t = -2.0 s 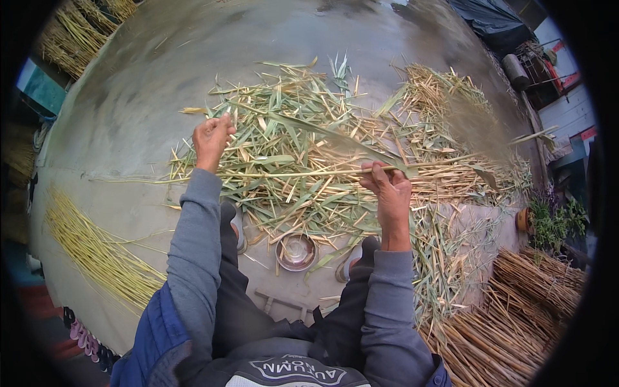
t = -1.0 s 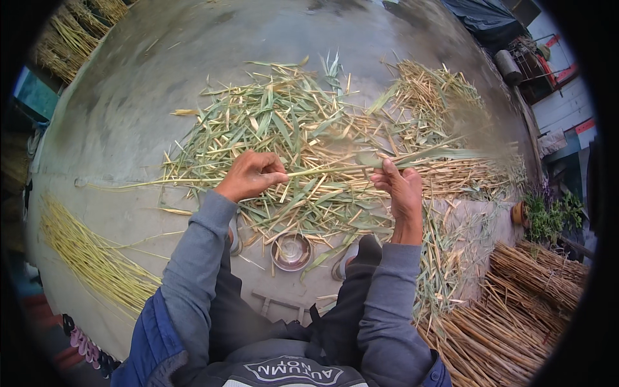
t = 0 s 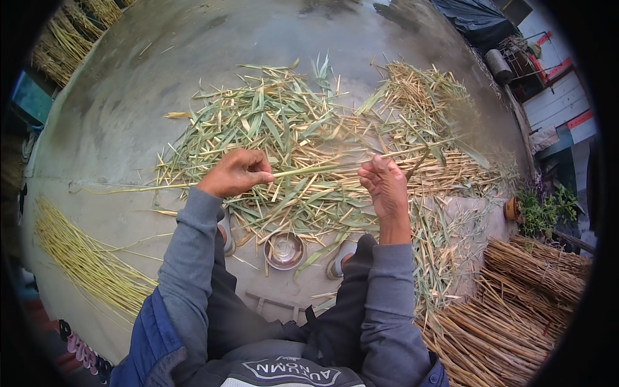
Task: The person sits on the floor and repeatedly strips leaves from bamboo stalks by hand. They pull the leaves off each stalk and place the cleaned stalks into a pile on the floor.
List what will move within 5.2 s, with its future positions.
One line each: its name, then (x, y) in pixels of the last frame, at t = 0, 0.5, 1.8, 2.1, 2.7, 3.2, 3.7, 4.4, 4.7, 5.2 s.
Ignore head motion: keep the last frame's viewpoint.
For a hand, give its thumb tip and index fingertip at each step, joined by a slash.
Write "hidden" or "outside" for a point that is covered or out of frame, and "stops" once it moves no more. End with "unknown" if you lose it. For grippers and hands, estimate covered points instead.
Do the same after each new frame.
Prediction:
long green bamboo stalk: (277, 175) (274, 181) (273, 176) (280, 167) (277, 153) (281, 166) (296, 176) (304, 168) stops
left hand: (274, 178)/(269, 172) (296, 171)/(292, 169) (274, 181)/(270, 177) (292, 180)/(280, 169) (270, 155)/(264, 152) (280, 170)/(273, 166) (315, 182)/(310, 175) (322, 178)/(321, 171) (319, 177)/(317, 170) (257, 132)/(253, 135)
right hand: (379, 154)/(373, 160) (362, 158)/(359, 162) (368, 154)/(364, 161) (350, 152)/(346, 156) (382, 154)/(380, 152) (397, 162)/(389, 158) (365, 160)/(362, 158) (363, 171)/(359, 164) (358, 170)/(353, 164) (364, 158)/(360, 159)

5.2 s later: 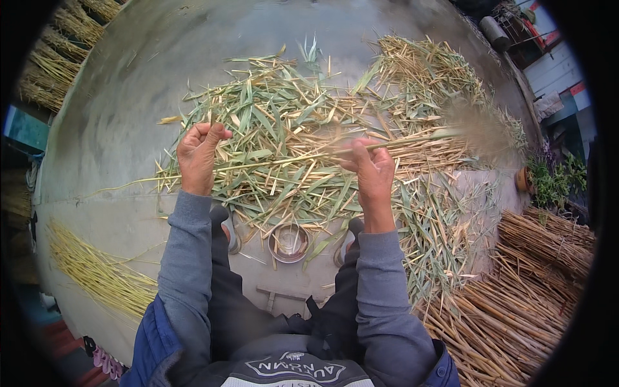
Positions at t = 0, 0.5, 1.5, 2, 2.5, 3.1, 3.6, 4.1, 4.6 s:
long green bamboo stalk: (292, 159) (265, 161) (271, 164) (276, 173) (277, 176) (259, 182) (252, 185) (249, 186) (248, 197)
left hand: (234, 129)/(232, 133) (284, 165)/(274, 157) (256, 140)/(245, 136) (280, 174)/(269, 172) (296, 176)/(286, 170) (271, 183)/(262, 181) (268, 185)/(258, 181) (275, 188)/(262, 183) (285, 194)/(278, 185)
right hand: (353, 142)/(350, 143) (349, 128)/(349, 139) (348, 133)/(347, 138) (345, 134)/(344, 133) (341, 136)/(341, 140) (414, 135)/(410, 140) (367, 144)/(362, 135) (363, 135)/(364, 146) (374, 144)/(373, 152)

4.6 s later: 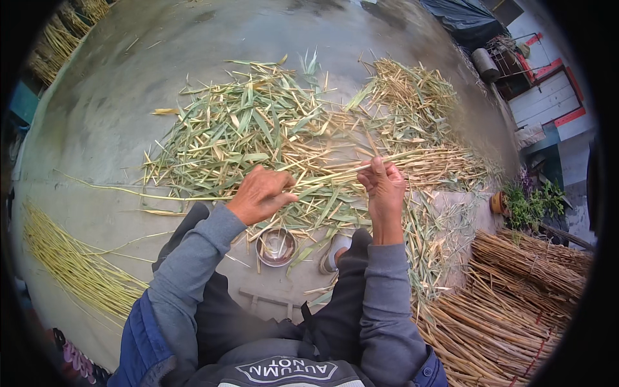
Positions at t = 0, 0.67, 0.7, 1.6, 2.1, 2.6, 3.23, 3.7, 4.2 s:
long green bamboo stalk: (255, 195) (252, 195) (252, 195) (237, 177) (242, 181) (245, 182) (127, 193) (111, 278) hidden
left hand: (292, 196)/(285, 187) (295, 189)/(286, 185) (295, 188)/(287, 184) (269, 178)/(255, 176) (271, 180)/(257, 179) (265, 186)/(252, 182) (206, 184)/(199, 185) (139, 283)/(140, 279) (162, 295)/(155, 286)
right hand: (377, 158)/(375, 164) (365, 156)/(364, 162) (364, 155)/(364, 162) (449, 179)/(440, 175) (382, 153)/(378, 150) (372, 156)/(369, 161) (380, 155)/(374, 157) (384, 144)/(378, 148) (434, 231)/(430, 231)

